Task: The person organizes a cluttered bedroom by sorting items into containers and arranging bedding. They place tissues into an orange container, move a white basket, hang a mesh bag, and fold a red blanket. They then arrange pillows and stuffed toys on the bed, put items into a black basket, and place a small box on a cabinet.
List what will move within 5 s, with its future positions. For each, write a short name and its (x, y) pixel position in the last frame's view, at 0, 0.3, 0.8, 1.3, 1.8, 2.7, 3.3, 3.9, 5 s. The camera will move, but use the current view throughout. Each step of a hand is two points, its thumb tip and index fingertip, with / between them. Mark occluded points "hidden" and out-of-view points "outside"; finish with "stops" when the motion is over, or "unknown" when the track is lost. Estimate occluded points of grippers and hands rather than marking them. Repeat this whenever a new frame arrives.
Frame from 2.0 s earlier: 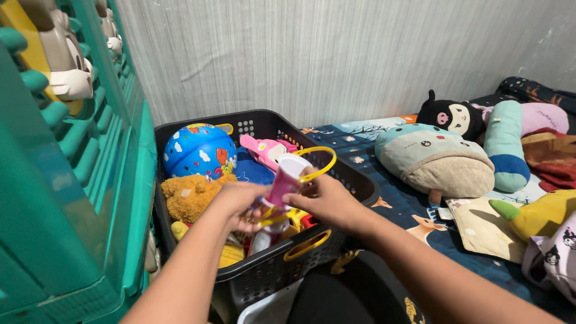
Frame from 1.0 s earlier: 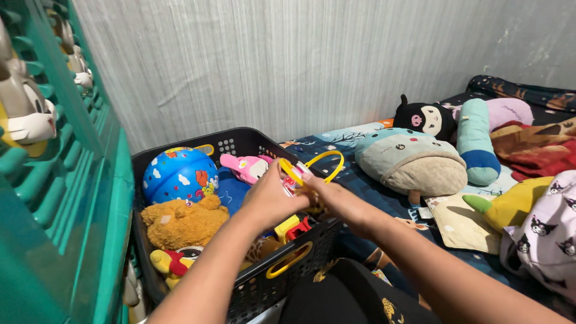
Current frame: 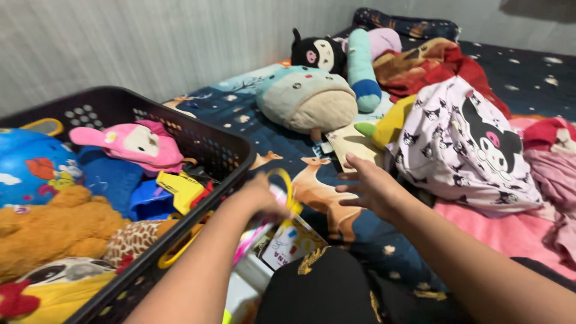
left hand: (290, 214)/(259, 177) (284, 213)/(259, 190) (354, 149)/(311, 137) unknown
right hand: (349, 157)/(343, 167) (358, 186)/(360, 192) (433, 160)/(444, 138) outside unknown

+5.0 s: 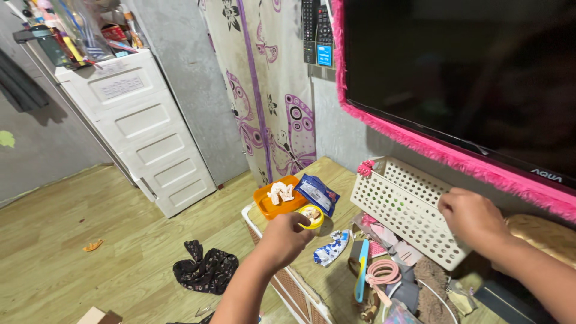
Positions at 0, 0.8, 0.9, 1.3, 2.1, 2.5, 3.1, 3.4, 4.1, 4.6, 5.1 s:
white perforated basket with pink clip: (410, 212) (423, 210) (423, 210) (423, 210) (423, 210) (423, 210) (413, 208) (425, 215) (306, 202) (169, 223) (150, 265)
green plastic comb: hidden hidden hidden hidden hidden hidden (391, 202) (391, 202) (391, 202) (391, 202) (213, 179)
left hand: (313, 233)/(307, 223) (354, 213)/(364, 220) (332, 207)/(341, 216) (306, 200)/(313, 207) (247, 207)/(243, 220) (203, 258)/(187, 237) (193, 264)/(190, 267) (218, 271)/(203, 260) (254, 244)/(239, 241) (189, 243)/(182, 233) (168, 264)/(153, 236)
right hand: (445, 210)/(441, 209) (373, 206)/(373, 214) (361, 208)/(361, 215) (307, 255)/(294, 227) (325, 252)/(321, 265) (372, 237)/(373, 231) (425, 225)/(428, 194) (431, 235)/(429, 222) (348, 247)/(335, 231) (220, 280)/(219, 275) (199, 207)/(196, 180)

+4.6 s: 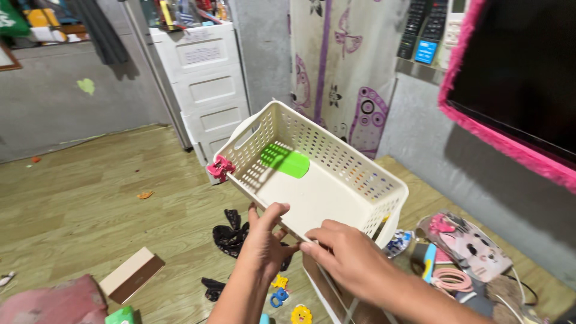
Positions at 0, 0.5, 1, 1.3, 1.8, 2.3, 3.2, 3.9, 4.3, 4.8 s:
white perforated basket with pink clip: (311, 180) (288, 214) (258, 217) (258, 215) (252, 208) (270, 219) (282, 234) (277, 234) (286, 228) (281, 223)
green plastic comb: (285, 160) (273, 157) (253, 168) (234, 180) (233, 193) (270, 181) (290, 273) stops
left hand: (286, 206)/(265, 197) (269, 220)/(244, 194) (247, 228)/(219, 198) (241, 226)/(226, 200) (233, 220)/(219, 192) (262, 217)/(234, 196) (272, 231)/(258, 208) (261, 236)/(246, 210) (266, 230)/(248, 209) (264, 226)/(250, 204)
right hand: (314, 246)/(310, 241) (286, 177)/(287, 151) (260, 186)/(276, 153) (245, 187)/(254, 155) (273, 198)/(274, 193) (295, 176)/(290, 151) (286, 190)/(290, 190) (288, 193)/(289, 191) (287, 189)/(291, 188) (287, 179)/(287, 176)

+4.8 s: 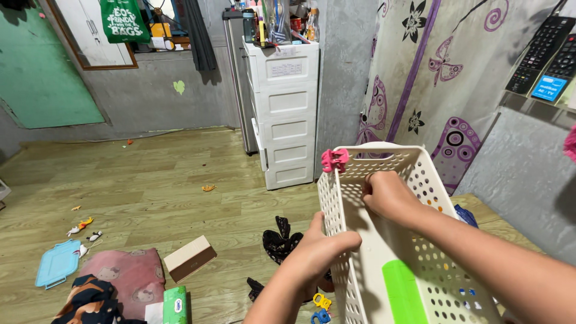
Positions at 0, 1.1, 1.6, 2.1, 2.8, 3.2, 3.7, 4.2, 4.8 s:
white perforated basket with pink clip: (400, 243) (307, 223) (316, 217) (266, 202) (224, 151) (351, 234) (387, 262) (402, 294) (428, 318)
green plastic comb: (404, 293) (404, 293) (332, 242) (333, 179) (394, 173) (395, 166) (441, 309) stops
left hand: (355, 241)/(333, 216) (271, 211)/(245, 203) (279, 214)/(255, 198) (271, 220)/(225, 171) (231, 160)/(206, 109) (318, 188)/(319, 200) (340, 235)/(346, 250) (362, 272)/(359, 281) (382, 296)/(383, 304)
right hand: (368, 197)/(367, 194) (373, 162)/(367, 155) (336, 228)/(316, 205) (355, 176)/(363, 171) (420, 169)/(426, 174) (416, 161)/(415, 159) (447, 254)/(445, 246) outside outside/(570, 295)

